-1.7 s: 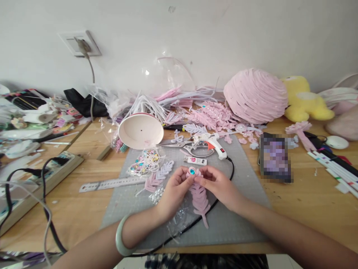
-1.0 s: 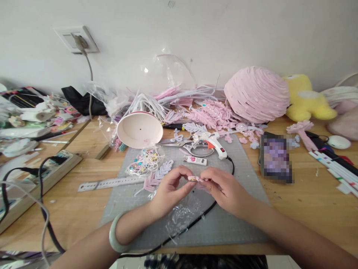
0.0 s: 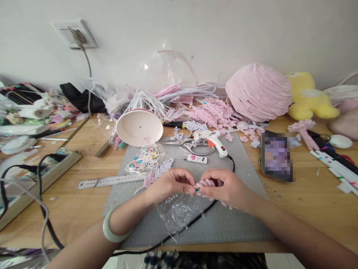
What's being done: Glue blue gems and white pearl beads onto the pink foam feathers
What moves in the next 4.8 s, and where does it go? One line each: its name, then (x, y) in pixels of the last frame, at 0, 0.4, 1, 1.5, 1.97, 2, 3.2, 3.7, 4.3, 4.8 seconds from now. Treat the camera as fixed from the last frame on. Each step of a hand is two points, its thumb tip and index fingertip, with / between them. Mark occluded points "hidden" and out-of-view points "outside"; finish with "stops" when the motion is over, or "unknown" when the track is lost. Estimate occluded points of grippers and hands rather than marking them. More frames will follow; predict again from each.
pink feather with blue gem: (209, 188) (211, 191) (203, 181) (200, 178) (199, 179) (199, 179) (206, 179) (202, 179) (203, 189) (200, 192)
left hand: (199, 192)/(194, 189) (197, 188)/(194, 187) (190, 176)/(193, 176) (196, 178)/(195, 181) (194, 180)/(195, 180) (194, 180)/(195, 181) (179, 171)/(188, 170) (185, 174)/(189, 170) (190, 181)/(198, 174) (190, 186)/(197, 185)
right hand: (198, 191)/(201, 191) (197, 187)/(202, 191) (200, 175)/(197, 173) (199, 177)/(196, 176) (197, 178)/(196, 177) (197, 177)/(197, 177) (208, 180)/(205, 177) (202, 178)/(199, 168) (202, 190)/(201, 185) (199, 188)/(196, 183)

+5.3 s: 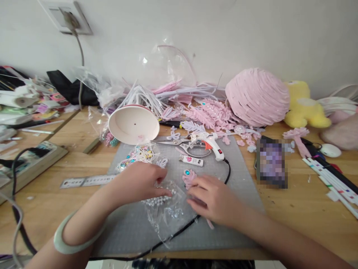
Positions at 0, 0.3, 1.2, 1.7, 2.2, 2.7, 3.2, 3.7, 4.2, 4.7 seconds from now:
pink feather with blue gem: (194, 188) (195, 199) stops
clear bag of colorful gems: (140, 156) (143, 157) (130, 161) (132, 162) (133, 164) (135, 163) (133, 162) stops
left hand: (169, 191)/(156, 186) (143, 167)/(136, 171) (124, 153)/(118, 159) (126, 159)/(121, 161) (127, 162)/(129, 159) (127, 162)/(129, 158) stops
right hand: (189, 201)/(187, 197) (177, 207)/(183, 206) (146, 152)/(144, 154) (144, 152)/(138, 150) (141, 153)/(140, 155) (148, 152)/(144, 154) (143, 161)/(141, 158) (140, 165)/(136, 163) (146, 153)/(142, 152) (137, 166)/(138, 165)

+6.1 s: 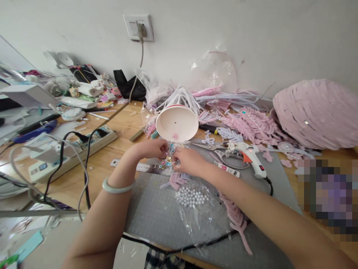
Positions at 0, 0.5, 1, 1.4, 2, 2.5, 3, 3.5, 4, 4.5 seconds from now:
clear bag of colorful gems: (169, 159) (169, 159) (168, 160) (164, 160) (165, 163) (165, 162) (164, 163) (177, 158) stops
left hand: (162, 157)/(164, 154) (162, 157)/(165, 153) (163, 157)/(165, 154) (162, 157)/(164, 153) (166, 157)/(166, 154) (164, 157)/(166, 154) (161, 157)/(165, 154) (163, 156)/(164, 155) (217, 182)/(210, 183) (221, 194)/(218, 192)
right hand: (175, 166)/(173, 164) (175, 161)/(173, 162) (173, 164)/(170, 165) (162, 169)/(164, 163) (169, 163)/(167, 167) (172, 161)/(167, 165) (166, 165)/(164, 166) (197, 159)/(195, 161) (227, 186)/(223, 188) (224, 186)/(223, 188)

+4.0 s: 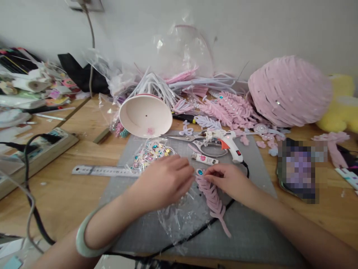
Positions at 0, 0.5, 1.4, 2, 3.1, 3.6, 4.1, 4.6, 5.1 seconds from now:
white hot glue gun: (228, 144) (228, 144) (228, 141) (242, 163) (238, 172) (241, 168) (237, 145) (238, 149) (238, 149)
left hand: (192, 176)/(187, 177) (200, 186)/(197, 184) (202, 210)/(204, 207) (201, 211)/(204, 206) (201, 211)/(206, 206) (202, 212)/(206, 206) (207, 204)/(206, 205) (205, 184)/(204, 190) (205, 183)/(207, 188)
right hand: (206, 176)/(203, 179) (204, 177)/(203, 179) (227, 149)/(237, 157) (236, 179)/(245, 170) (248, 181)/(244, 180) (244, 181)/(249, 181) (232, 154)/(244, 153) (215, 190)/(206, 188) (211, 187)/(207, 186)

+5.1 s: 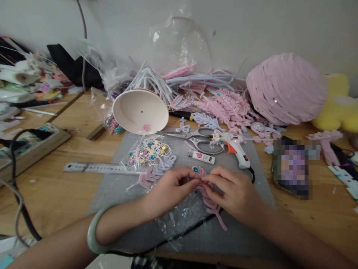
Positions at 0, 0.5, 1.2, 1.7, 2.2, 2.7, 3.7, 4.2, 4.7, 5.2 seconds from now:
clear bag of white pearl beads: (177, 218) (177, 218) (177, 218) (177, 218) (177, 218) (177, 218) (168, 207) (171, 206) (175, 206) (175, 212)
left hand: (201, 180)/(202, 185) (201, 206)/(209, 200) (201, 206)/(202, 202) (200, 207)/(201, 203) (200, 207)/(200, 205) (200, 207)/(206, 203) (176, 191)/(195, 192) (174, 197)/(195, 196) (180, 218)/(198, 195) (189, 199)/(194, 199)
right hand: (207, 184)/(202, 183) (203, 174)/(201, 173) (206, 177)/(200, 176) (203, 181)/(197, 177) (203, 181)/(199, 178) (214, 179)/(207, 176) (186, 224)/(189, 225) (187, 227)/(190, 229) (191, 210)/(193, 212) (193, 228)/(196, 226)

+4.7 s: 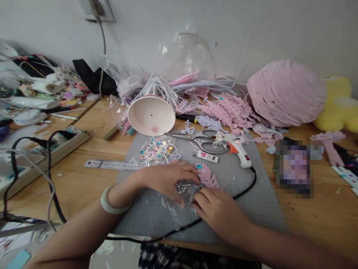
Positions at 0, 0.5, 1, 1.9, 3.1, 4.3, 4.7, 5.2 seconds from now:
white hot glue gun: (237, 148) (237, 148) (237, 148) (237, 148) (237, 148) (261, 136) (268, 142) (266, 143)
clear bag of white pearl beads: (182, 197) (182, 202) (181, 197) (205, 202) (187, 209) stops
left hand: (187, 209)/(202, 190) (195, 194)/(199, 194) (199, 177)/(200, 184) (210, 180)/(207, 192) (204, 187)/(200, 193) (203, 204)/(211, 188) (196, 173)/(198, 170) (196, 157)/(192, 156)
right hand: (196, 204)/(198, 206) (198, 219)/(201, 219) (203, 209)/(199, 208) (192, 195)/(185, 192) (237, 163)/(237, 165) (253, 147)/(257, 153) (249, 154)/(255, 159) (251, 154)/(253, 155)

